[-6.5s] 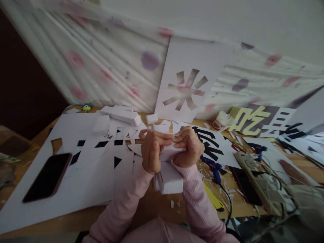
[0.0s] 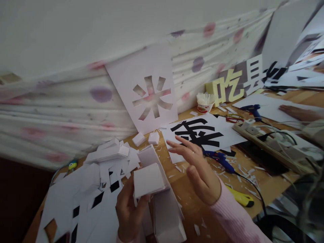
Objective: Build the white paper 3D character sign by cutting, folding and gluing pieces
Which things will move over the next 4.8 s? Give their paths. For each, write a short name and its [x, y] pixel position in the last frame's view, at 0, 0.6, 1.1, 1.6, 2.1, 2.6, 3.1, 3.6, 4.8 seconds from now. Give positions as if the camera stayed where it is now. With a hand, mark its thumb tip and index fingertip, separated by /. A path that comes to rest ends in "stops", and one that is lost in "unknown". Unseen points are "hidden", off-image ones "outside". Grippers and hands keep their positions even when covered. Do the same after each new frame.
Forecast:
square white paper cap: [149, 180] [159, 182] stops
left hand: [147, 190]/[138, 174] [117, 183]/[136, 160] [165, 152]/[164, 142] [167, 152]/[164, 152] [168, 152]/[166, 155] [171, 147]/[170, 148] [170, 147]/[168, 152] [155, 140]/[152, 143] [177, 147]/[174, 149]
right hand: [188, 172]/[167, 159] [226, 136]/[183, 144] [177, 131]/[165, 148] [170, 131]/[165, 151] [194, 121]/[170, 122] [189, 123]/[163, 121] [188, 121]/[167, 121] [197, 120]/[167, 116] [184, 122]/[160, 121]

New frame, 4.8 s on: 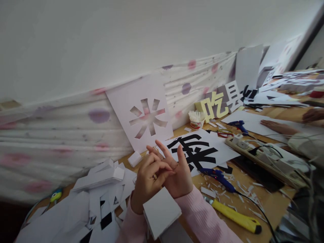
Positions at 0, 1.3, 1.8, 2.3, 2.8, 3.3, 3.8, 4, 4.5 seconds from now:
white 3D paper character: [173, 235] [173, 235] [173, 235] [173, 235] [173, 235] [173, 235] [173, 235] [173, 235] [166, 216]
square white paper cap: [162, 213] [162, 213] [162, 213] [162, 213] [162, 213] [156, 210] [162, 175] [156, 173] [148, 172]
left hand: [174, 169]/[172, 171] [156, 162]/[159, 162] unknown
right hand: [179, 142]/[157, 142] [162, 159]/[155, 166] [187, 152]/[190, 166] outside outside/[167, 178] [163, 227]/[152, 209] [165, 187]/[162, 172] [161, 179]/[155, 168] [151, 175]/[147, 167]

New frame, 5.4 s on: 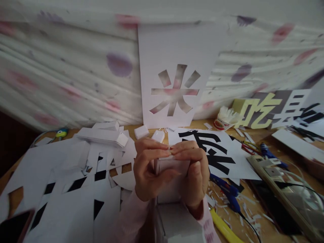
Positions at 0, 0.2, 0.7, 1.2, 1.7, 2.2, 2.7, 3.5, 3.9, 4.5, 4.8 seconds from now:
white 3D paper character: [172, 213] [173, 198] [169, 187] [162, 181] [166, 193] [167, 197] [170, 194] stops
square white paper cap: [171, 158] [171, 144] [166, 136] [160, 145] [159, 142] [159, 146] [163, 148] stops
left hand: [177, 167]/[171, 155] [176, 152]/[169, 144] [168, 140]/[163, 133] [160, 147]/[154, 144] [164, 146]/[157, 142] [166, 146]/[159, 144] [171, 145]/[163, 146] [167, 148]/[161, 145] stops
right hand: [195, 161]/[176, 160] [187, 146]/[175, 148] [178, 131]/[168, 136] [175, 135]/[160, 143] [168, 130]/[164, 145] [168, 132]/[165, 147] [171, 133]/[167, 145] stops

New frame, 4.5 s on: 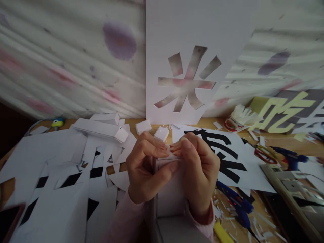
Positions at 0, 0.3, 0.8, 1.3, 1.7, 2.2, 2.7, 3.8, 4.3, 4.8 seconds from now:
white 3D paper character: [172, 216] [171, 215] [171, 215] [172, 210] [172, 207] [172, 205] [173, 196] [171, 188] stops

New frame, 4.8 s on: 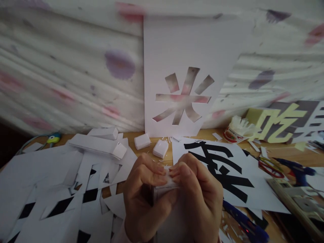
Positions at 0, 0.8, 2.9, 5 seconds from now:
white 3D paper character: [172, 227] [171, 223] outside outside
square white paper cap: [168, 184] [167, 183] [188, 179] hidden
left hand: [176, 185]/[166, 188] [174, 184]/[165, 188] [190, 212]/[160, 158] unknown
right hand: [182, 163]/[177, 187] [182, 163]/[176, 184] [226, 188]/[192, 161] unknown

